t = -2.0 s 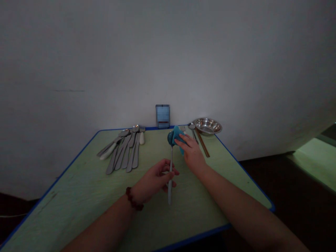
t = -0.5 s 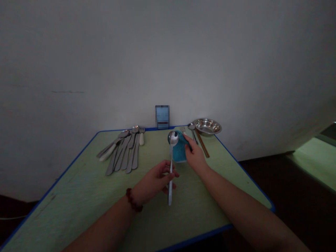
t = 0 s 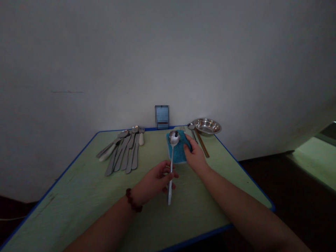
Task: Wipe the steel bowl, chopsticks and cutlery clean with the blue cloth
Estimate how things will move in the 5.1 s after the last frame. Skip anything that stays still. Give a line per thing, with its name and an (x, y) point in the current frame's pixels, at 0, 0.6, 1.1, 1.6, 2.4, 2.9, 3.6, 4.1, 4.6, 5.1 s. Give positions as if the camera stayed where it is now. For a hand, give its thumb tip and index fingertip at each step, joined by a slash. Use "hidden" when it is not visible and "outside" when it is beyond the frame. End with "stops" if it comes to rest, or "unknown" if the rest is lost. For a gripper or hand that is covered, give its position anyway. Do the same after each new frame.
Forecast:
long-handled steel spoon: (172, 167) (172, 167) (173, 167) (173, 167) (175, 168) (176, 169) (178, 170) (178, 170) (176, 166) (174, 163)
left hand: (176, 173)/(175, 170) (176, 173)/(175, 169) (177, 174)/(176, 171) (177, 175)/(176, 172) (177, 177)/(177, 173) (178, 178)/(178, 175) (179, 180)/(179, 177) (179, 180)/(179, 176) (178, 175)/(178, 172) (177, 172)/(176, 169)
right hand: (185, 145)/(183, 133) (184, 145)/(184, 133) (186, 143)/(186, 132) (188, 142)/(187, 132) (191, 141)/(190, 132) (190, 141)/(191, 131) (190, 141)/(189, 132) (188, 141)/(186, 134) (184, 144)/(182, 136) (182, 146)/(180, 137)

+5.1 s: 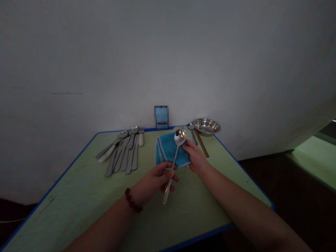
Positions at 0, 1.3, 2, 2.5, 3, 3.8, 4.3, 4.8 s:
blue cloth: (173, 150) (173, 151) (174, 150) (177, 148) (180, 143) (180, 134) stops
left hand: (177, 172)/(176, 170) (172, 175)/(172, 159) (172, 174)/(172, 158) (175, 174)/(173, 159) (175, 171)/(171, 156) (175, 171)/(173, 155) (175, 170)/(175, 158) (175, 170)/(175, 161)
right hand: (181, 146)/(179, 138) (181, 148)/(179, 140) (181, 147)/(180, 138) (180, 148)/(181, 135) (183, 148)/(182, 132) (184, 148)/(174, 137) (182, 149)/(171, 142) (181, 151)/(171, 145)

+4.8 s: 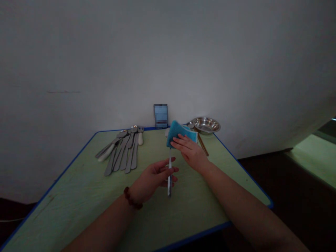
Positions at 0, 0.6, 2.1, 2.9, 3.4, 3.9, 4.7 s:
blue cloth: (179, 134) (180, 134) (181, 133) (183, 137) (182, 139) (181, 142) (179, 143)
left hand: (175, 169)/(175, 160) (177, 171)/(176, 164) (177, 175)/(178, 169) (177, 175)/(178, 169) (177, 173)/(177, 168) (177, 172)/(176, 166) (177, 170)/(177, 161)
right hand: (181, 149)/(170, 144) (180, 149)/(170, 144) (190, 144)/(179, 135) (191, 143)/(183, 131) (190, 143)/(184, 129) (186, 145)/(183, 130) (183, 147)/(178, 132)

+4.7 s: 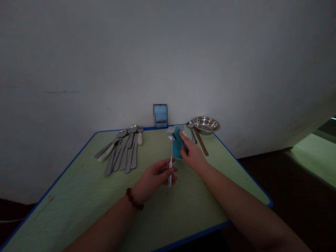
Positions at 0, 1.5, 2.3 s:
blue cloth: (178, 143) (171, 141) (170, 143)
left hand: (176, 170)/(176, 161) (172, 164)/(172, 157) (172, 165)/(172, 157)
right hand: (183, 147)/(178, 132) (176, 154)/(166, 149) (175, 155)/(165, 149)

